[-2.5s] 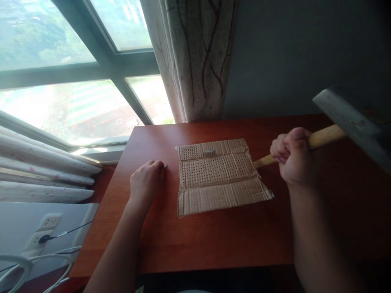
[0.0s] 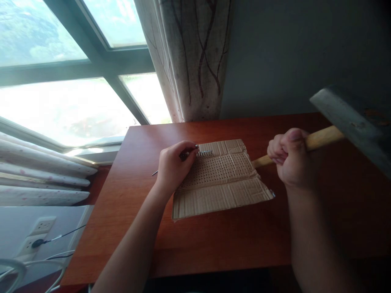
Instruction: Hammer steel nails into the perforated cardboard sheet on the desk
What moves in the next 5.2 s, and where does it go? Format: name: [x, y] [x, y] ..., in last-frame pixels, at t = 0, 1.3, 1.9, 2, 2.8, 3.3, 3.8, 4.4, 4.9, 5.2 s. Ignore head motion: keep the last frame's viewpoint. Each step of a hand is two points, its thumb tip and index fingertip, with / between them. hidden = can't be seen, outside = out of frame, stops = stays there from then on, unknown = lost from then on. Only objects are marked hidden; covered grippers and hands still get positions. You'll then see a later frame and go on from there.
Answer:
wooden-handled hammer: [315, 140] [285, 138] [240, 141] [240, 141] [242, 152] [245, 149] [242, 152] [240, 151] [265, 124] [303, 125]
left hand: [196, 151]/[197, 150] [195, 152]/[197, 151] [196, 152]/[198, 151] [196, 151]/[199, 151] [196, 153]/[199, 152] [196, 166]/[194, 153] [197, 167]/[194, 154] [197, 167]/[194, 154] [194, 163]/[190, 149] [178, 152]/[172, 141]
right hand: [291, 129]/[291, 154] [262, 137]/[271, 156] [216, 143]/[239, 153] [215, 143]/[238, 152] [216, 150]/[231, 158] [222, 148]/[238, 156] [216, 149]/[229, 157] [215, 148]/[226, 156] [247, 118]/[258, 134] [286, 111]/[287, 139]

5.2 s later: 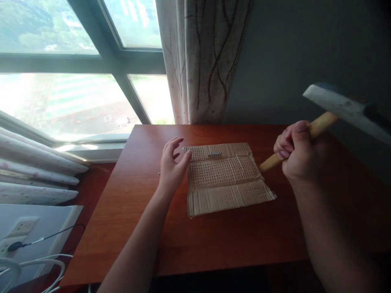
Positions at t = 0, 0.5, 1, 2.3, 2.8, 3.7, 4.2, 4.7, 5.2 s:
wooden-handled hammer: [312, 132] [308, 136] [320, 137] [316, 143] [316, 142] [316, 143] [314, 143] [313, 143] [279, 138]
steel nail: [159, 173] [159, 173] [171, 168] [209, 148] stops
left hand: [190, 151]/[184, 140] [173, 152]/[170, 147] [168, 169]/[165, 176] [205, 151]/[205, 150] stops
right hand: [298, 120]/[296, 144] [293, 130]/[289, 148] [305, 130]/[299, 149] [297, 136]/[297, 155] [296, 137]/[298, 155] [297, 137]/[299, 155] [297, 138]/[296, 156] [294, 138]/[296, 156] [265, 136]/[270, 149]

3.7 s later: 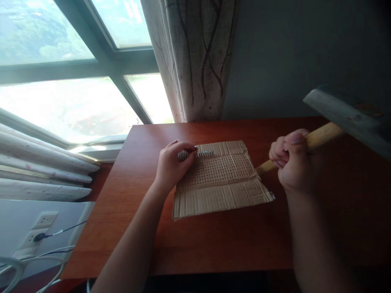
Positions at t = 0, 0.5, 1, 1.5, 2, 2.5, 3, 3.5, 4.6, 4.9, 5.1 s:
wooden-handled hammer: [313, 140] [311, 140] [310, 140] [270, 135] [235, 141] [239, 148] [239, 151] [239, 153] [238, 155] stops
left hand: [196, 152]/[196, 151] [195, 153]/[195, 152] [196, 153]/[197, 152] [195, 153]/[197, 152] [195, 153]/[198, 153] [194, 154]/[197, 153] [194, 154]/[198, 154] [194, 155]/[198, 154] [199, 163]/[198, 151] stops
right hand: [289, 133]/[294, 154] [290, 135]/[291, 155] [286, 135]/[291, 155] [253, 134]/[261, 148] [218, 143]/[238, 154] [213, 147]/[232, 157] [212, 149]/[230, 159] [211, 150]/[230, 160] [211, 151]/[227, 161] stops

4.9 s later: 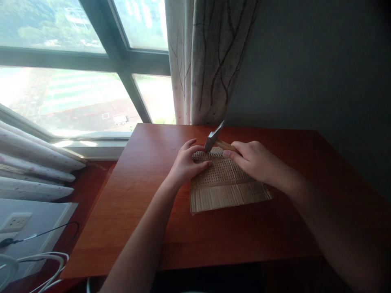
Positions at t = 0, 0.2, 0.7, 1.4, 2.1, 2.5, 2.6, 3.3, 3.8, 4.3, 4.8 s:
wooden-handled hammer: [248, 155] [248, 156] [249, 152] [252, 155] [257, 156] [263, 152] [266, 153] [291, 176] [276, 179] [261, 174] [258, 175]
left hand: [209, 163]/[208, 151] [209, 163]/[208, 151] [209, 163]/[208, 152] [209, 163]/[207, 152] [210, 162]/[207, 153] [209, 162]/[208, 153] [209, 163]/[208, 153] [185, 140]/[184, 137] [194, 154]/[195, 151] stops
right hand: [224, 152]/[237, 161] [224, 152]/[236, 162] [228, 150]/[242, 159] [229, 153]/[241, 162] [237, 153]/[248, 163] [245, 150]/[259, 161] [247, 150]/[261, 161] [278, 156]/[274, 155] [262, 158]/[263, 155] [250, 156]/[251, 155] [249, 159]/[246, 156]

